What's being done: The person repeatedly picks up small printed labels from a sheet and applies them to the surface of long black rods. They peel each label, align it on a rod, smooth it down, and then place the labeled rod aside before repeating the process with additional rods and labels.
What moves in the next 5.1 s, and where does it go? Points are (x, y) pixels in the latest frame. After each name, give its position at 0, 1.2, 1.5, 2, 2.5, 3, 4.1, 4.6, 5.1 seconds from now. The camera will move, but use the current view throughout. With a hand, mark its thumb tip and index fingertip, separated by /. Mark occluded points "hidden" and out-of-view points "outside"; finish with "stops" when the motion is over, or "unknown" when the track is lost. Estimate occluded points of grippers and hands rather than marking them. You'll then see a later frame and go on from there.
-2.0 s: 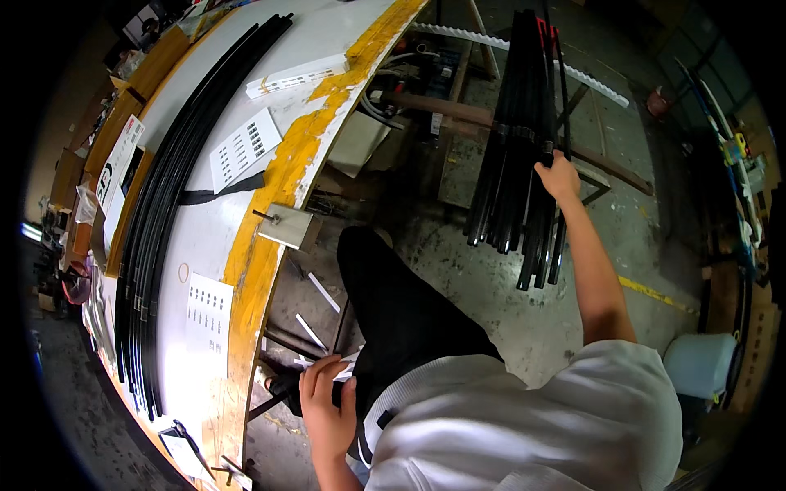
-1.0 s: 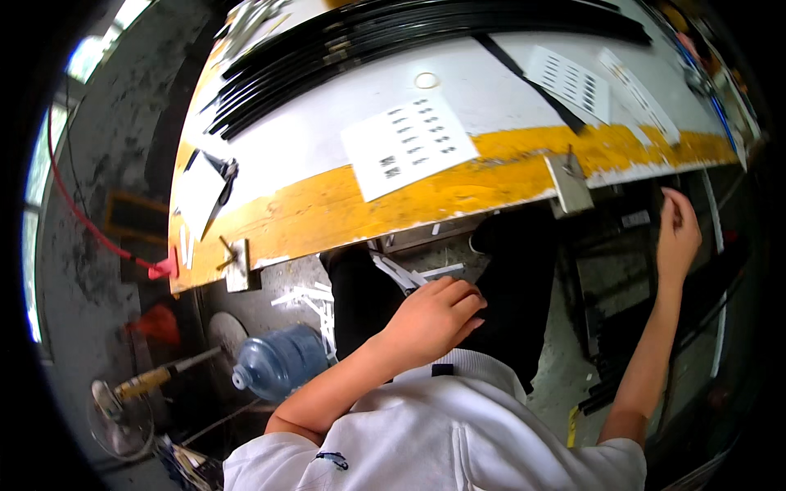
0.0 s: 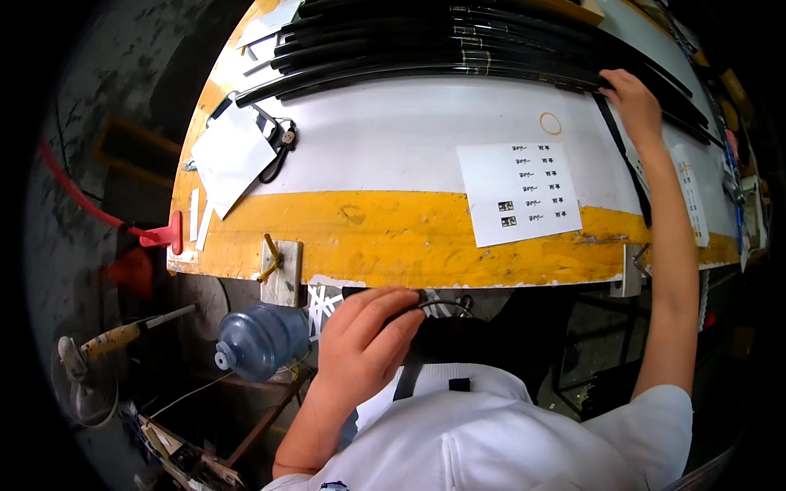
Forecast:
long black rod: (485, 71) (446, 261) (471, 259) (464, 259) stops
small gold and black label on clear film: (505, 206) (505, 206) (505, 206) (505, 206) (505, 206) (505, 206) (505, 206) (505, 201) (537, 225)
left hand: (407, 325)/(417, 313) (362, 267)/(370, 239) (357, 262)/(366, 238) (378, 255)/(395, 225) (468, 219)/(486, 153) (465, 220)/(494, 154) (489, 226)/(489, 154) (485, 226)/(488, 151) (472, 190)/(491, 142)
right hand: (608, 89)/(604, 72) (598, 266)/(596, 244) (593, 265)/(594, 244) (571, 237)/(573, 214) (523, 219)/(524, 196) (522, 219)/(522, 197) (519, 211)/(528, 198) (520, 194)/(526, 191) (563, 206)/(549, 218)

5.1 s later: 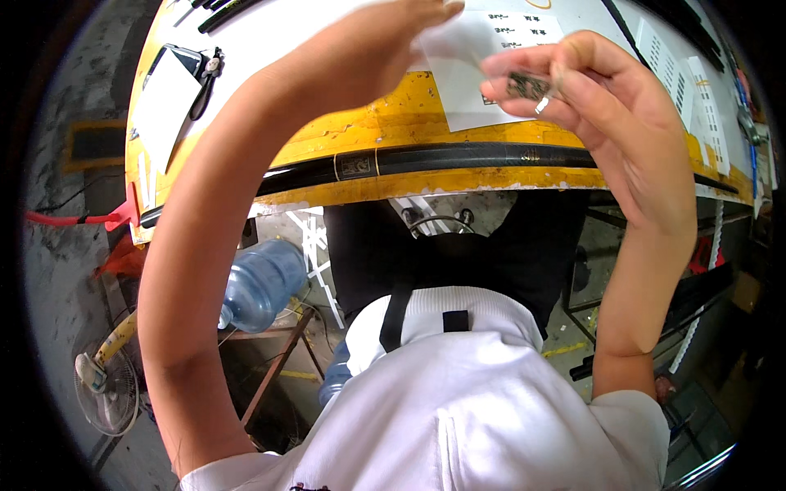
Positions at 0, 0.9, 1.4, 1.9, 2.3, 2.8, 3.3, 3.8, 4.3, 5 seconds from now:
long black rod: (448, 156) (448, 156) (448, 156) (448, 156) (448, 156) (448, 156) (448, 156) (448, 156) (448, 156) (395, 167)
small gold and black label on clear film: (527, 86) (468, 302) (436, 291) (361, 218) (359, 174) stops
left hand: (433, 69)/(452, 10) (441, 301)/(429, 301) (400, 298)/(390, 301) (331, 228)/(327, 241) (334, 184)/(320, 205) (337, 184)/(320, 203) (336, 185)/(320, 205) (336, 186)/(321, 203) (335, 186)/(322, 203) (312, 188)/(278, 185)
right hand: (566, 62)/(546, 82) (519, 310)/(516, 258) (476, 280)/(476, 269) (411, 207)/(417, 211) (401, 170)/(406, 173) (403, 171)/(405, 172) (403, 175)/(400, 174) (406, 174)/(399, 173) (435, 236)/(405, 167) (516, 180)/(494, 137)

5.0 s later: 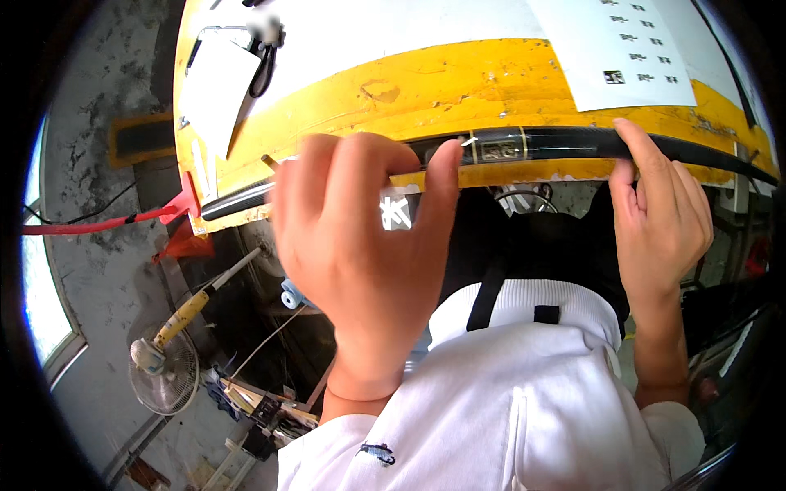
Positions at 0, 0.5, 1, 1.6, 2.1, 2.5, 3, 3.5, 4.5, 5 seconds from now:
long black rod: (528, 144) (742, 223) (747, 314) (739, 338) (766, 318) (722, 346) (718, 330) (737, 305) hidden hidden
small gold and black label on clear film: (499, 150) (663, 237) (681, 287) (684, 300) (753, 275) hidden hidden hidden hidden hidden
left hand: (431, 163)/(391, 158) (599, 336)/(600, 279) (610, 350)/(625, 314) (605, 362)/(620, 330) (644, 336)/(684, 300) (610, 297)/(628, 271) (683, 414)/(709, 370) unknown
right hand: (635, 167)/(623, 120) (712, 272)/(731, 218) (660, 328)/(689, 276) (684, 347)/(707, 292) (735, 291)/(745, 292) (710, 331)/(714, 343) (710, 325)/(712, 330) (744, 301)/(750, 296) unknown

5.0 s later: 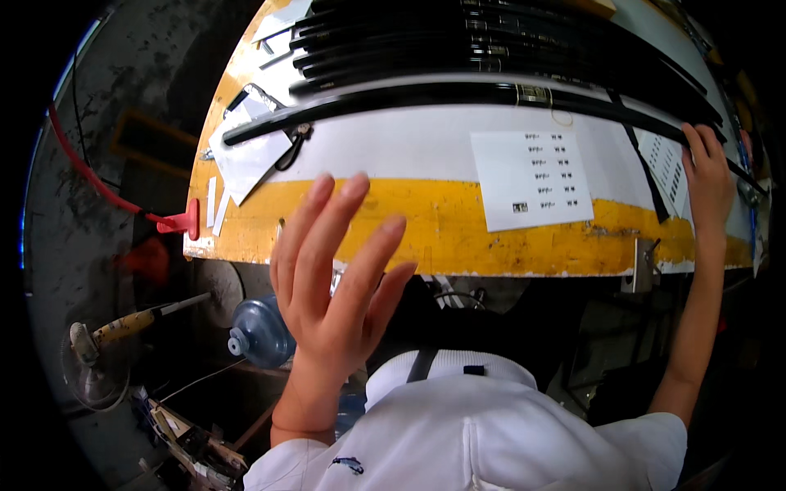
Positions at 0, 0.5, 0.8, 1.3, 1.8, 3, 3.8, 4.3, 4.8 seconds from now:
long black rod: (504, 93) (462, 283) (447, 273) (480, 250) (487, 250) stops
white sheet of printed labels: (532, 178) (532, 178) (532, 178) (532, 178) (530, 179) (526, 149) (525, 151) (522, 149) (522, 142)
small gold and black label on clear film: (519, 207) (519, 207) (519, 207) (519, 207) (519, 207) (519, 207) (519, 207) (516, 176) (541, 188)
left hand: (404, 262)/(395, 219) (388, 275)/(393, 242) (362, 265)/(369, 236) (355, 247)/(367, 220) (473, 210)/(481, 165) (489, 181)/(486, 127) (490, 180)/(487, 127) (489, 182)/(488, 128) (484, 177)/(491, 128)
right hand: (690, 150)/(685, 124) (672, 254)/(671, 231) (645, 259)/(643, 237) (616, 257)/(617, 238) (550, 211)/(544, 174) (533, 186)/(532, 171) (533, 180)/(538, 166) (527, 166)/(533, 161) (551, 175)/(536, 170)

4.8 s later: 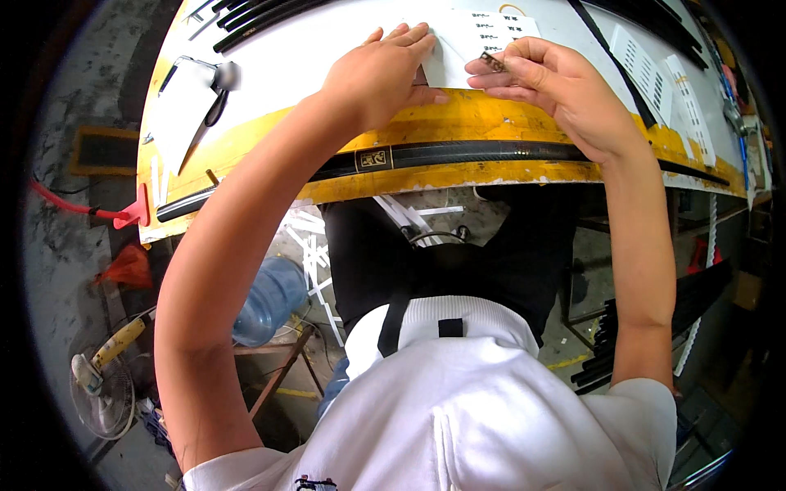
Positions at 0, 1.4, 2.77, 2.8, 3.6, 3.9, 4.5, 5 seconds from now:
long black rod: (448, 152) (448, 152) (448, 152) (448, 152) (448, 152) (448, 152) (448, 152) (409, 162)
white sheet of printed labels: (473, 43) (490, 62) stops
small gold and black label on clear film: (491, 61) (466, 256) (384, 164) (386, 164) (383, 165) (384, 166) (393, 170) (386, 161)
left hand: (434, 87)/(435, 34) (429, 265)/(414, 274) (349, 181)/(338, 202) (349, 181)/(338, 201) (346, 183)/(336, 204) (345, 181)/(335, 205) (344, 177)/(337, 201) (329, 163)/(295, 155)
right hand: (507, 59)/(490, 62) (485, 257)/(498, 261) (418, 172)/(416, 167) (414, 172)/(413, 167) (423, 174)/(420, 169) (431, 190)/(412, 161) (407, 235)/(379, 169) (510, 179)/(493, 139)

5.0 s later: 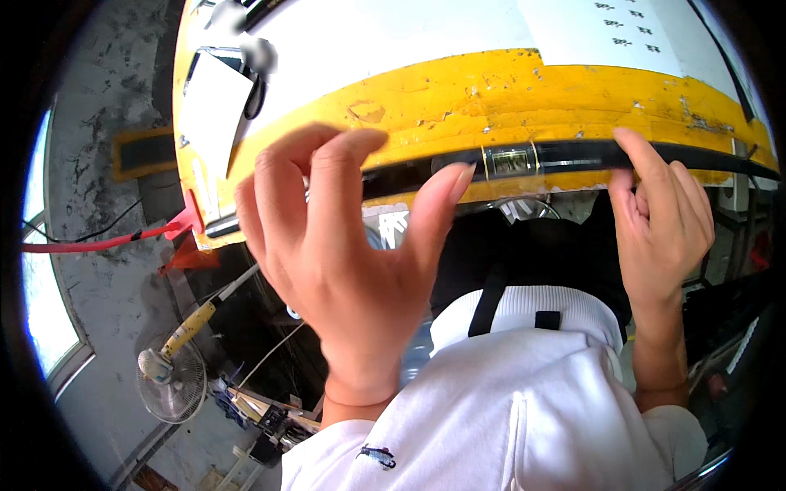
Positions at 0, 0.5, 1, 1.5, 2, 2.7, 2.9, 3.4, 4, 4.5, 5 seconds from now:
long black rod: (534, 157) (767, 250) (755, 326) (746, 331) (767, 310) (725, 343) (731, 322) (727, 327) hidden hidden hidden
long black rod: hidden hidden hidden hidden hidden hidden hidden hidden outside outside (682, 182)
small gold and black label on clear film: (511, 162) (683, 245) (690, 291) (692, 292) (710, 283) hidden hidden hidden hidden hidden hidden
left hand: (431, 165)/(377, 155) (589, 330)/(586, 277) (600, 348)/(607, 311) (603, 342)/(609, 308) (638, 340)/(654, 306) (632, 311)/(646, 295) (645, 321)/(657, 303) (656, 312)/(665, 288) (549, 269)/(561, 253) (463, 230)/(474, 210) (461, 177)/(445, 100)
right hand: (635, 175)/(627, 130) (675, 283)/(683, 224) (654, 316)/(669, 272) (695, 272)/(712, 215) (678, 311)/(690, 294) (714, 323)/(713, 332) (721, 316)/(715, 323) (739, 305)/(739, 314) unknown

